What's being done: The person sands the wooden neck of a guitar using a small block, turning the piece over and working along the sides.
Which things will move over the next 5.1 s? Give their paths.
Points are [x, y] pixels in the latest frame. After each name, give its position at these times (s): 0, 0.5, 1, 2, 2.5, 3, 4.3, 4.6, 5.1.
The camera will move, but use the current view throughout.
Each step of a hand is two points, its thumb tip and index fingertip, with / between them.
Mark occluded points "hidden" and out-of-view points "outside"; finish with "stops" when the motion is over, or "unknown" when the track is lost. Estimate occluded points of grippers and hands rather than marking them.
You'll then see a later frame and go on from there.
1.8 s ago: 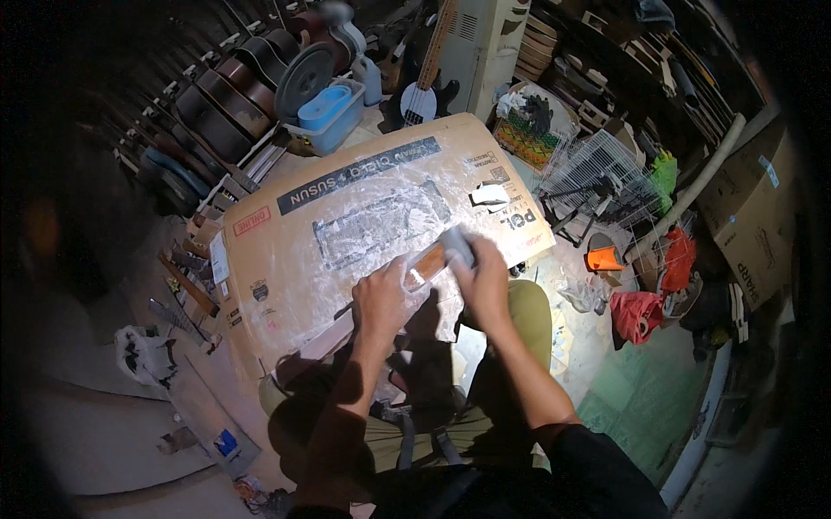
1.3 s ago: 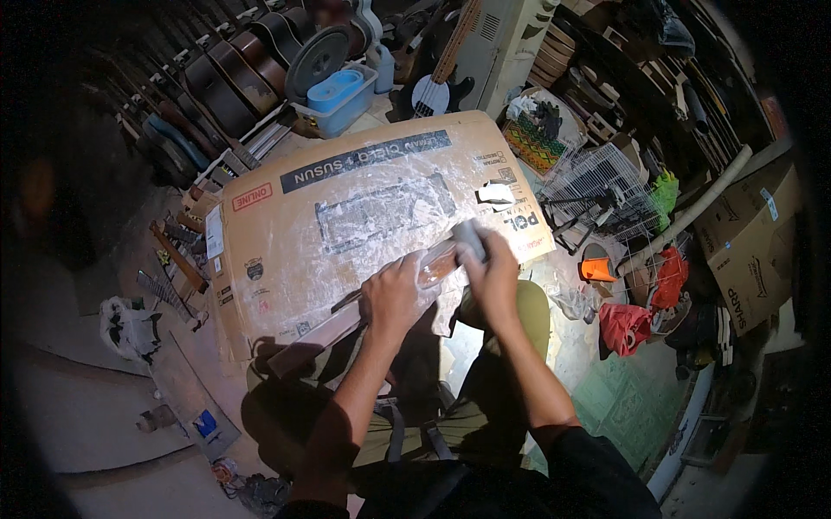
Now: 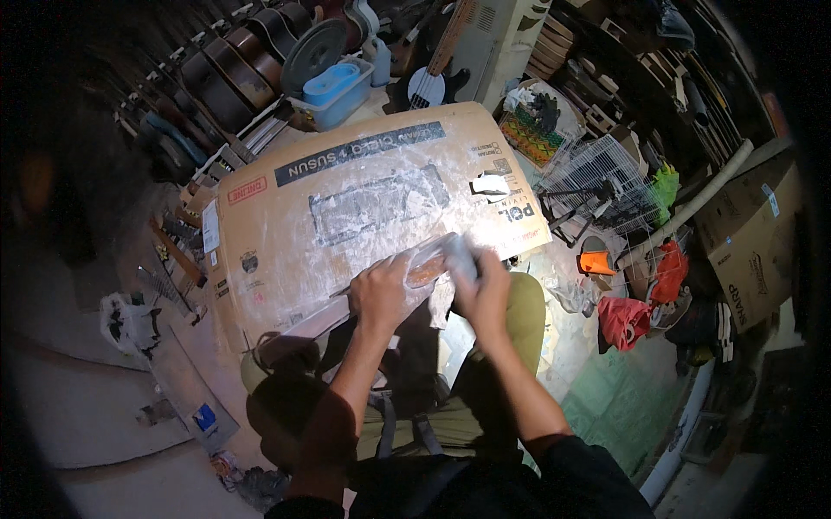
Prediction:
wooden guitar neck: [353, 302] [355, 299] [359, 297] [372, 272] [355, 275] [360, 280] [347, 281] [346, 286] [358, 295]
small grey sanding block: [460, 257] [465, 245] [475, 232] [460, 232] [447, 234] [453, 236] [480, 231] [458, 235] [450, 251]
left hand: [413, 277]/[406, 255] [416, 279]/[409, 250] [421, 272]/[417, 246] [449, 236]/[440, 202] [441, 235]/[429, 210] [448, 229]/[436, 208] [421, 254]/[397, 224] [420, 258]/[397, 234] [411, 258]/[413, 245]
right hand: [450, 269]/[464, 250] [453, 254]/[467, 233] [469, 236]/[477, 220] [481, 213]/[448, 211] [457, 221]/[436, 215] [463, 220]/[439, 213] [474, 237]/[477, 223] [452, 242]/[465, 226] [448, 263]/[462, 248]

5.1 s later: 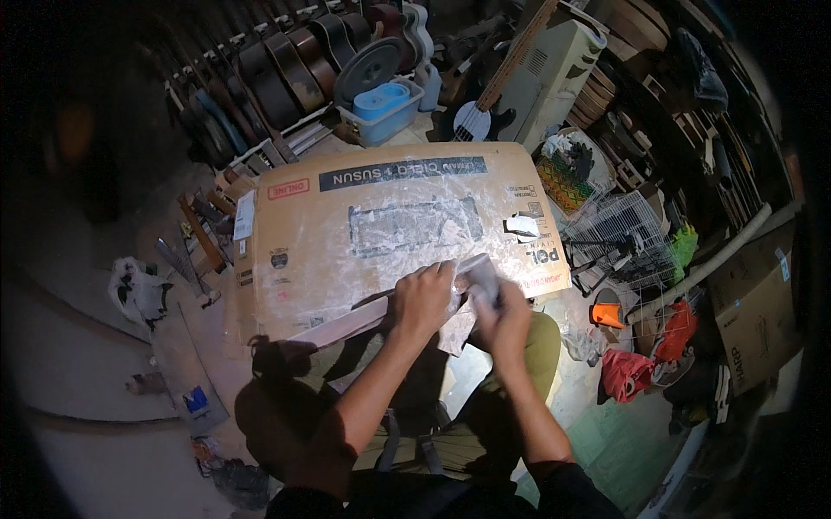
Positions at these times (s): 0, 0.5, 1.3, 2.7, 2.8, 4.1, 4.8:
small grey sanding block: [482, 279] [474, 293] [497, 270] [471, 282] [475, 276] [495, 260] [504, 262]
right hand: [479, 290]/[493, 277] [469, 299]/[485, 282] [488, 280]/[503, 268] [474, 281]/[491, 266] [475, 280]/[492, 266] [482, 270]/[498, 260] [500, 266]/[507, 257]

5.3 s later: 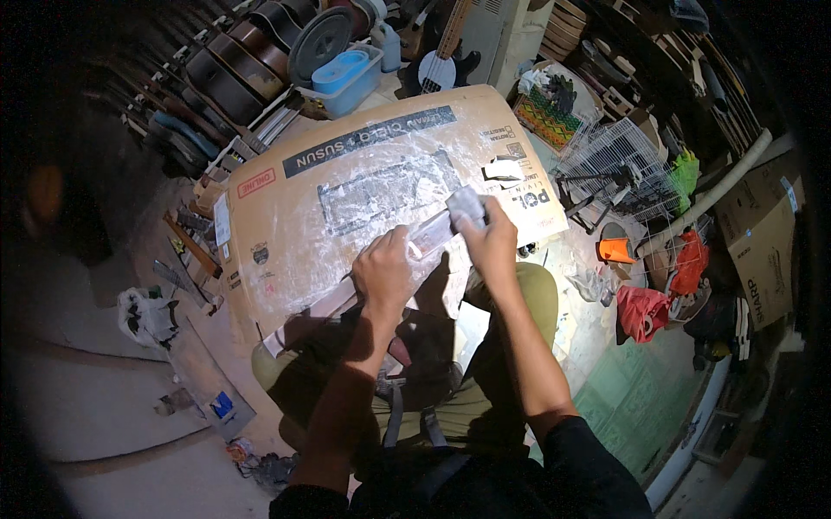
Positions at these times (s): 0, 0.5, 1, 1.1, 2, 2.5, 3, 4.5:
wooden guitar neck: [360, 282] [354, 287] [357, 289] [355, 290] [354, 290] [355, 293] [355, 290] [356, 259]
small grey sanding block: [466, 209] [462, 216] [456, 224] [451, 225] [445, 248] [441, 259] [445, 258] [443, 222]
left hand: [402, 245]/[398, 229] [402, 244]/[402, 232] [407, 243]/[409, 230] [409, 244]/[410, 233] [411, 249]/[411, 234] [409, 250]/[411, 239] [414, 248]/[409, 233] [391, 238]/[372, 223]
right hand: [449, 231]/[465, 214] [443, 244]/[457, 221] [443, 236]/[460, 220] [441, 242]/[456, 225] [447, 243]/[462, 230] [442, 258]/[459, 240] [444, 258]/[465, 239] [403, 237]/[428, 221]

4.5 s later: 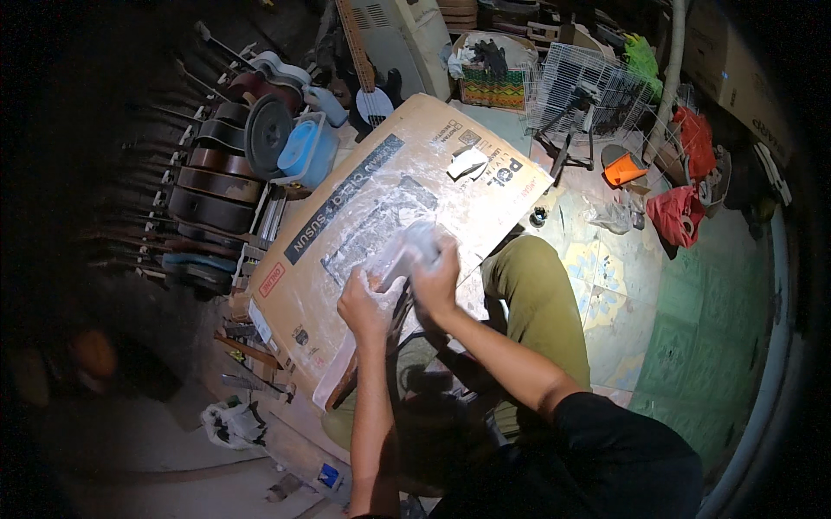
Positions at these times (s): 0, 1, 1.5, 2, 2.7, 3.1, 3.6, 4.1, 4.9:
wooden guitar neck: [365, 309] [361, 322] [362, 333] [365, 333] [373, 337] [378, 334] [372, 336] [365, 316] [369, 314]
small grey sanding block: [422, 243] [418, 238] [414, 251] [415, 270] [417, 267] [424, 252] [420, 258] [444, 213] [415, 265]
left hand: [386, 278]/[364, 273] [397, 275]/[374, 270] [396, 275]/[376, 269] [401, 275]/[382, 274] [396, 281]/[391, 275] [403, 278]/[396, 272] [397, 277]/[389, 271] [403, 281]/[368, 274] [450, 250]/[415, 222]
right hand: [395, 273]/[408, 249] [410, 273]/[405, 247] [416, 263]/[419, 241] [418, 276]/[421, 254] [420, 282]/[420, 257] [420, 269]/[425, 247] [419, 267]/[424, 245] [440, 220]/[443, 211] [413, 297]/[404, 256]

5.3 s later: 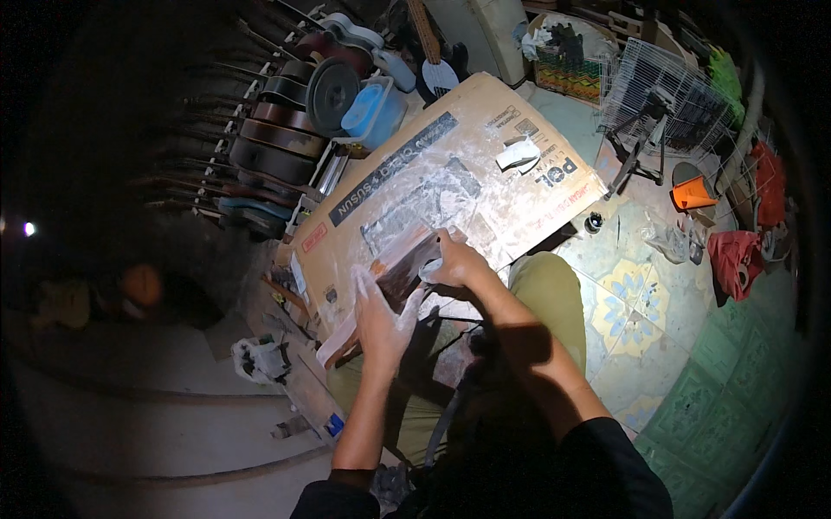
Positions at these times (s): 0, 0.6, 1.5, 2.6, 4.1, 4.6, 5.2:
wooden guitar neck: [384, 285] [380, 291] [386, 292] [384, 291] [411, 322] [409, 332] [404, 316]
small grey sanding block: [432, 270] [443, 262] hidden [452, 257] [442, 294] [447, 289] [440, 291]
left hand: [422, 289]/[370, 263] [422, 297]/[369, 274] [432, 277]/[397, 251] [425, 277]/[401, 241] [448, 297]/[439, 275] [455, 300]/[446, 284] [444, 283]/[427, 268]
right hand: [429, 278]/[444, 230] [439, 273]/[455, 223] [444, 269]/[455, 226] [440, 270]/[447, 220] [462, 300]/[451, 271] [462, 291]/[453, 270] [452, 296]/[451, 274]

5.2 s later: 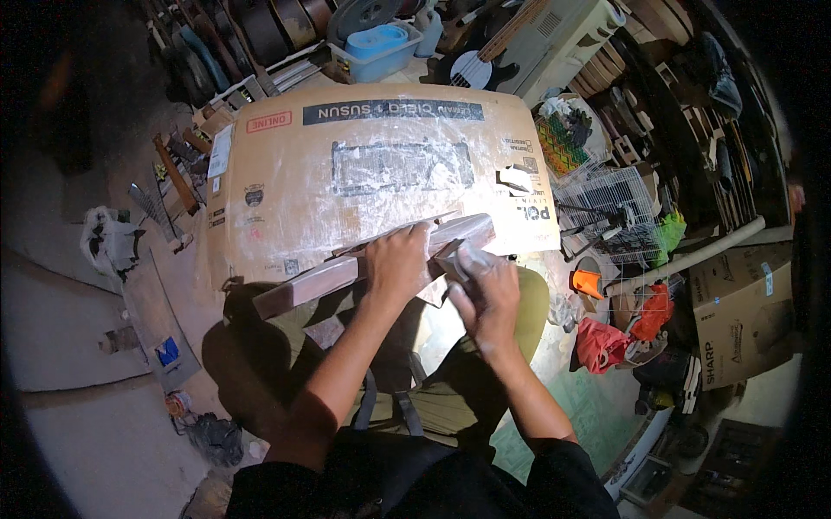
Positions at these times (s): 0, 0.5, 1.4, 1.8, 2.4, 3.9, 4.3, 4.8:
wooden guitar neck: [367, 265] [362, 258] [373, 265] [367, 268] [371, 269] [365, 260] [372, 255] [356, 231]
small grey sanding block: [456, 261] [459, 243] [499, 233] [463, 258] [495, 247] [466, 252] [505, 218] [496, 216]
left hand: [433, 251]/[421, 228] [436, 237]/[419, 220] [423, 243]/[426, 224] [433, 247]/[425, 229] [431, 249]/[427, 233] [420, 239]/[421, 224] [436, 245]/[419, 221] [338, 269]/[309, 233]
right hand: [466, 271]/[479, 251] [464, 252]/[480, 232] [483, 246]/[499, 232] [470, 265]/[485, 249] [484, 253]/[500, 243] [470, 254]/[488, 242] [499, 222]/[507, 213] [494, 217]/[494, 212]

